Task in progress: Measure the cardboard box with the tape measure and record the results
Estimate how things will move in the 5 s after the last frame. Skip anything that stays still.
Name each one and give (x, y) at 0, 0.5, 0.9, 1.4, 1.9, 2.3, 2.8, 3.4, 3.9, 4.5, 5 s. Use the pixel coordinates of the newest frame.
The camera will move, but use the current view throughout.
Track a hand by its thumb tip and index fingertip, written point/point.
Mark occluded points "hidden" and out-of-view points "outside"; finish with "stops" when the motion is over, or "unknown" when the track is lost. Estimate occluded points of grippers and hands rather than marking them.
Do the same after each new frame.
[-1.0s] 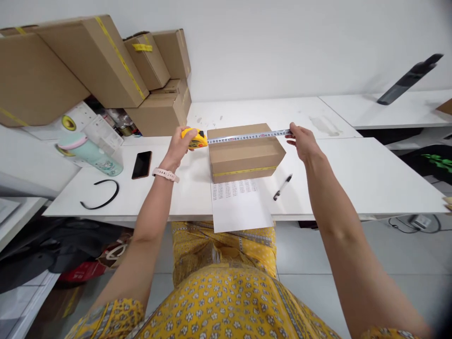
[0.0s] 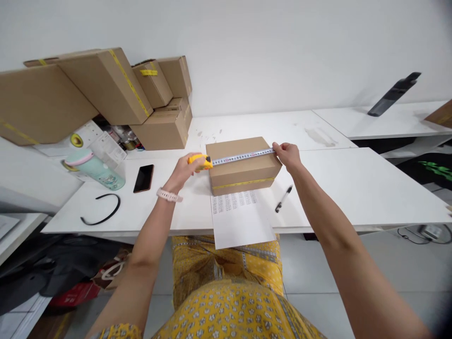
yellow tape measure: (201, 162) (255, 200) (257, 192) (262, 194) (257, 194) (210, 198) (205, 166) (245, 209) (249, 213) (233, 238) (233, 243)
cardboard box with yellow tape: (242, 164) (242, 164) (242, 164) (242, 164) (242, 164) (244, 164) (242, 154) (239, 152) (237, 152) (232, 163) (226, 168)
left hand: (205, 159)/(204, 158) (260, 186)/(261, 193) (262, 176)/(261, 184) (268, 178)/(261, 186) (262, 183)/(256, 187) (213, 191)/(208, 189) (211, 157)/(205, 156) (250, 200)/(245, 198) (255, 212)/(246, 202) (240, 249)/(231, 224) (238, 255)/(236, 231)
right hand: (273, 142)/(280, 152) (246, 126)/(249, 136) (245, 132)/(239, 141) (242, 139)/(239, 143) (246, 129)/(242, 132) (287, 155)/(278, 157) (260, 131)/(258, 135) (253, 134)/(241, 127) (253, 135)/(240, 132) (238, 148)/(243, 138) (235, 180)/(239, 170)

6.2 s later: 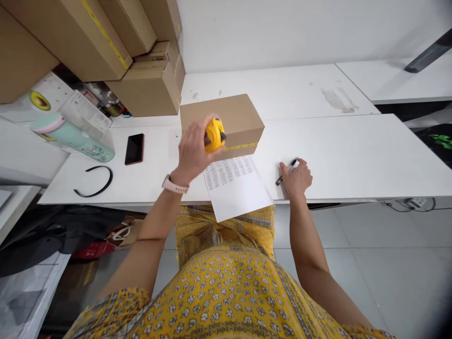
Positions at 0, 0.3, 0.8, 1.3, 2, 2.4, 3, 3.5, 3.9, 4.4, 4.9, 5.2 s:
yellow tape measure: (215, 135) (211, 122) (225, 113) stops
black pen: (287, 172) (289, 175) (268, 187) (306, 197) (274, 166) (272, 167) (270, 167) (271, 166) stops
white paper sheet with writing: (237, 187) (237, 187) (236, 188) (243, 185) (245, 180) stops
left hand: (227, 157)/(215, 128) (222, 132)/(212, 114) (216, 186)/(208, 170) (223, 180)/(217, 164) (255, 192)/(253, 181) stops
right hand: (287, 163)/(298, 160) (292, 169)/(290, 162) (268, 184)/(264, 176) (313, 184)/(294, 177) (253, 169)/(258, 172) stops

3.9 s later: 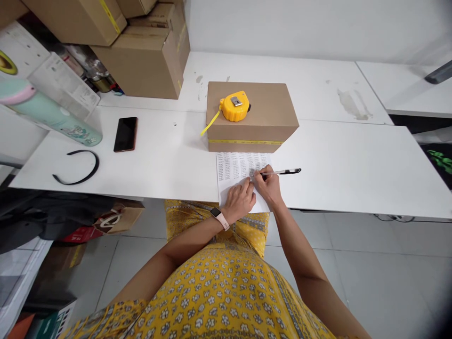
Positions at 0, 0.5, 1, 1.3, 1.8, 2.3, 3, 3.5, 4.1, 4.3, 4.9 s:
black pen: (277, 172) (279, 173) (279, 173) (281, 173) (279, 172) (280, 172) (280, 173) (279, 173) (279, 172) (279, 173) (320, 183)
left hand: (253, 194)/(253, 184) (253, 194)/(252, 184) (253, 194)/(252, 183) (253, 194)/(252, 183) (253, 194)/(252, 183) (253, 194)/(252, 183) (253, 194)/(252, 183) (253, 194)/(253, 183) (253, 194)/(253, 184) (253, 194)/(253, 183) (246, 177)/(250, 170)
right hand: (255, 172)/(261, 176) (256, 172)/(261, 176) (257, 172)/(262, 176) (257, 172)/(263, 175) (258, 172)/(262, 176) (258, 172)/(263, 175) (259, 172)/(264, 175) (259, 172)/(263, 175) (259, 171)/(263, 175) (260, 172)/(264, 175) (307, 170)/(304, 166)

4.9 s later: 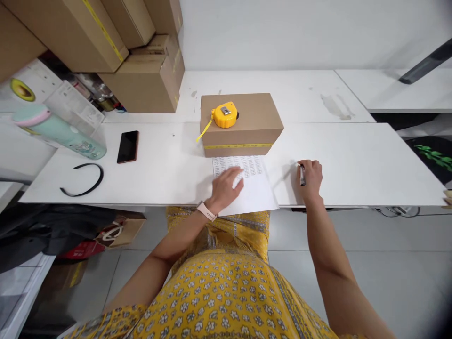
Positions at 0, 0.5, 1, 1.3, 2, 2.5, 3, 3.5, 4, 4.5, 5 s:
yellow tape measure: (225, 115) (228, 112) (258, 149) (220, 112) (187, 110) (188, 110) (248, 166) (253, 153) (254, 153) (197, 144) (204, 136)
left hand: (241, 178)/(244, 170) (232, 124)/(228, 106) (267, 147)/(258, 136) (225, 106)/(216, 100) (187, 97)/(191, 106) (191, 99)/(193, 106) (257, 155)/(257, 162) (264, 134)/(258, 145) (266, 143)/(257, 149) (203, 135)/(197, 133) (217, 136)/(203, 123)
right hand: (299, 168)/(296, 164) (307, 172)/(302, 164) (293, 140)/(267, 158) (327, 91)/(307, 117) (271, 105)/(271, 114) (275, 102)/(280, 113) (261, 73)/(256, 78) (247, 91)/(242, 98) (251, 81)/(246, 92) (286, 111)/(282, 104) (281, 101)/(287, 89)

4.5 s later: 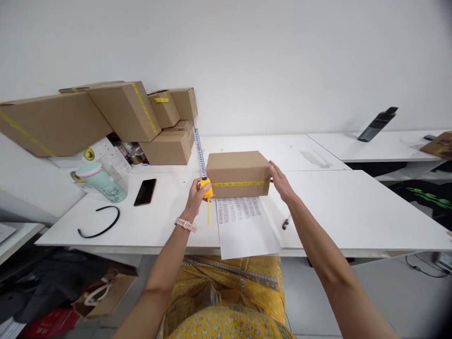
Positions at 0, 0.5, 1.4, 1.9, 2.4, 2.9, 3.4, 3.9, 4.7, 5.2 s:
yellow tape measure: (206, 188) (212, 183) (249, 233) (249, 234) (245, 239) (233, 255) (232, 252) (225, 271) (222, 171) (220, 172)
cardboard box with yellow tape: (238, 174) (244, 174) (240, 174) (241, 174) (242, 174) (239, 188) (235, 177) stops
left hand: (211, 182)/(206, 181) (221, 183)/(211, 174) (257, 230)/(252, 222) (257, 238)/(250, 223) (253, 249)/(247, 226) (240, 272)/(237, 240) (237, 267)/(233, 237) (227, 291)/(237, 258) (225, 184)/(224, 163) (239, 238)/(244, 225)
right hand: (271, 166)/(268, 160) (265, 159)/(269, 152) (263, 159)/(251, 152) (263, 159)/(251, 153) (263, 159)/(256, 150) (259, 181)/(261, 168) (258, 187)/(259, 178) (309, 217)/(301, 214) (289, 208)/(298, 207) (293, 213)/(293, 207)

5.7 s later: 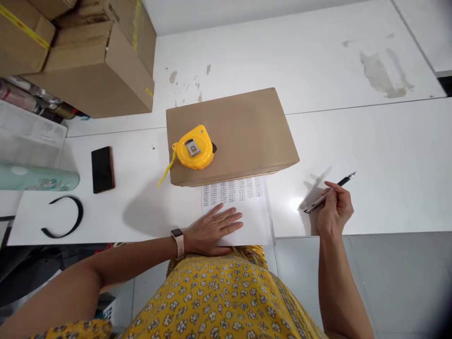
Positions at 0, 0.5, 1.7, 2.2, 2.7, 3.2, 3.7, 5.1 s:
black pen: (330, 193) (335, 208) (280, 244) (281, 229) (277, 230) (276, 229) (279, 229) (281, 228)
left hand: (231, 255)/(243, 225) (223, 242)/(244, 224) (255, 241)/(254, 216) stops
right hand: (333, 189)/(325, 183) (338, 193)/(330, 183) (253, 204)/(257, 201) (255, 200)/(262, 206) (254, 202)/(261, 207) (254, 202)/(261, 208) (255, 201)/(262, 206) (257, 201)/(264, 206)

